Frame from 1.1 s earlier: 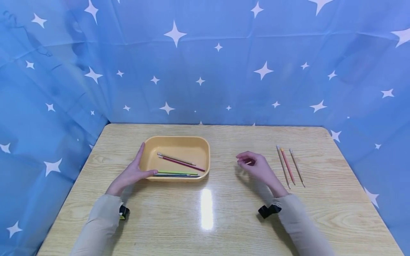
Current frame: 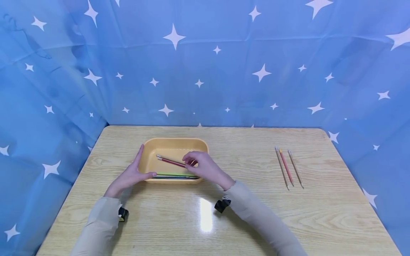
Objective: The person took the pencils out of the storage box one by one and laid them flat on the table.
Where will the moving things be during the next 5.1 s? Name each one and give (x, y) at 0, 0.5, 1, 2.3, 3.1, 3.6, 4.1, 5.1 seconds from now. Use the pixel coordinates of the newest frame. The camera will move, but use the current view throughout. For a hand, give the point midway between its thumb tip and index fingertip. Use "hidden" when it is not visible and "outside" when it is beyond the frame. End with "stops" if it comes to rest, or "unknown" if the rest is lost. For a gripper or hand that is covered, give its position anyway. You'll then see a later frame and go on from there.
tan wooden pencil: (176, 161) (176, 161) (176, 161) (179, 161) (179, 155) (197, 149) (236, 156) (284, 168)
right hand: (189, 164) (182, 164) (184, 162) (183, 161) (183, 156) (203, 151) (241, 158) (289, 168)

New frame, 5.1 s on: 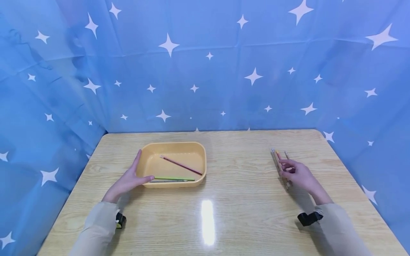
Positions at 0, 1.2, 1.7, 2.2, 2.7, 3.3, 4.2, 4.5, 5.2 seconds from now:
tan wooden pencil: (281, 167) (298, 166) stops
right hand: (285, 167) (304, 168) (305, 167) (297, 162) (275, 165) (256, 168) (231, 165) (224, 165) (203, 159)

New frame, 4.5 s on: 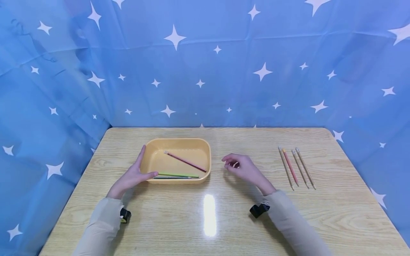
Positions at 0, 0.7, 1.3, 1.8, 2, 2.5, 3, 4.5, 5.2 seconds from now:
dark red pencil: (185, 161) (185, 161) (185, 161) (185, 161) (185, 161) (184, 162) (180, 160) (219, 148) (264, 168)
right hand: (229, 164) (208, 157) (189, 161) (186, 160) (187, 159) (186, 160) (183, 159) (223, 146) (268, 165)

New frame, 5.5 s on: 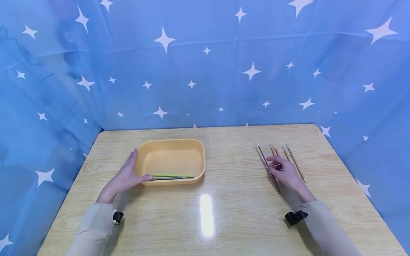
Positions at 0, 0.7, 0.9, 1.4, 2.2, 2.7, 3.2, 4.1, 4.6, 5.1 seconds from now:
right hand: (274, 164) (280, 161) (280, 160) (279, 160) (274, 160) (255, 164) (240, 164) (206, 166) (185, 171) (178, 171)

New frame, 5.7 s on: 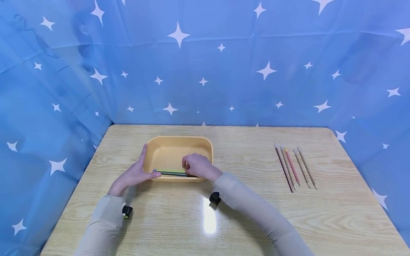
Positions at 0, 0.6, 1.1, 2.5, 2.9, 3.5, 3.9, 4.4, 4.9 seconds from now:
lime green pencil: (177, 173) (179, 171) (179, 164) (210, 155) (225, 158) (249, 162) (264, 164) (275, 165) (278, 166)
right hand: (189, 171) (189, 173) (189, 168) (218, 159) (232, 162) (257, 166) (271, 168) (283, 169) (285, 169)

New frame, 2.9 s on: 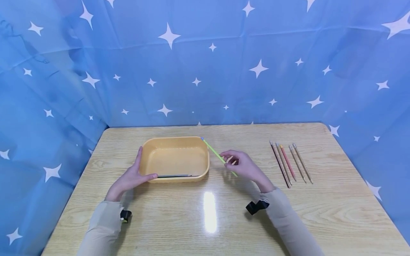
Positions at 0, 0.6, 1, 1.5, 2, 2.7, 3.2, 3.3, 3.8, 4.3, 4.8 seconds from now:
lime green pencil: (220, 157) (245, 160) (259, 162) (270, 162) stops
right hand: (228, 161) (253, 164) (267, 165) (279, 166) (280, 165) (279, 165) (267, 166) (263, 166) (242, 167) (227, 161) (209, 155)

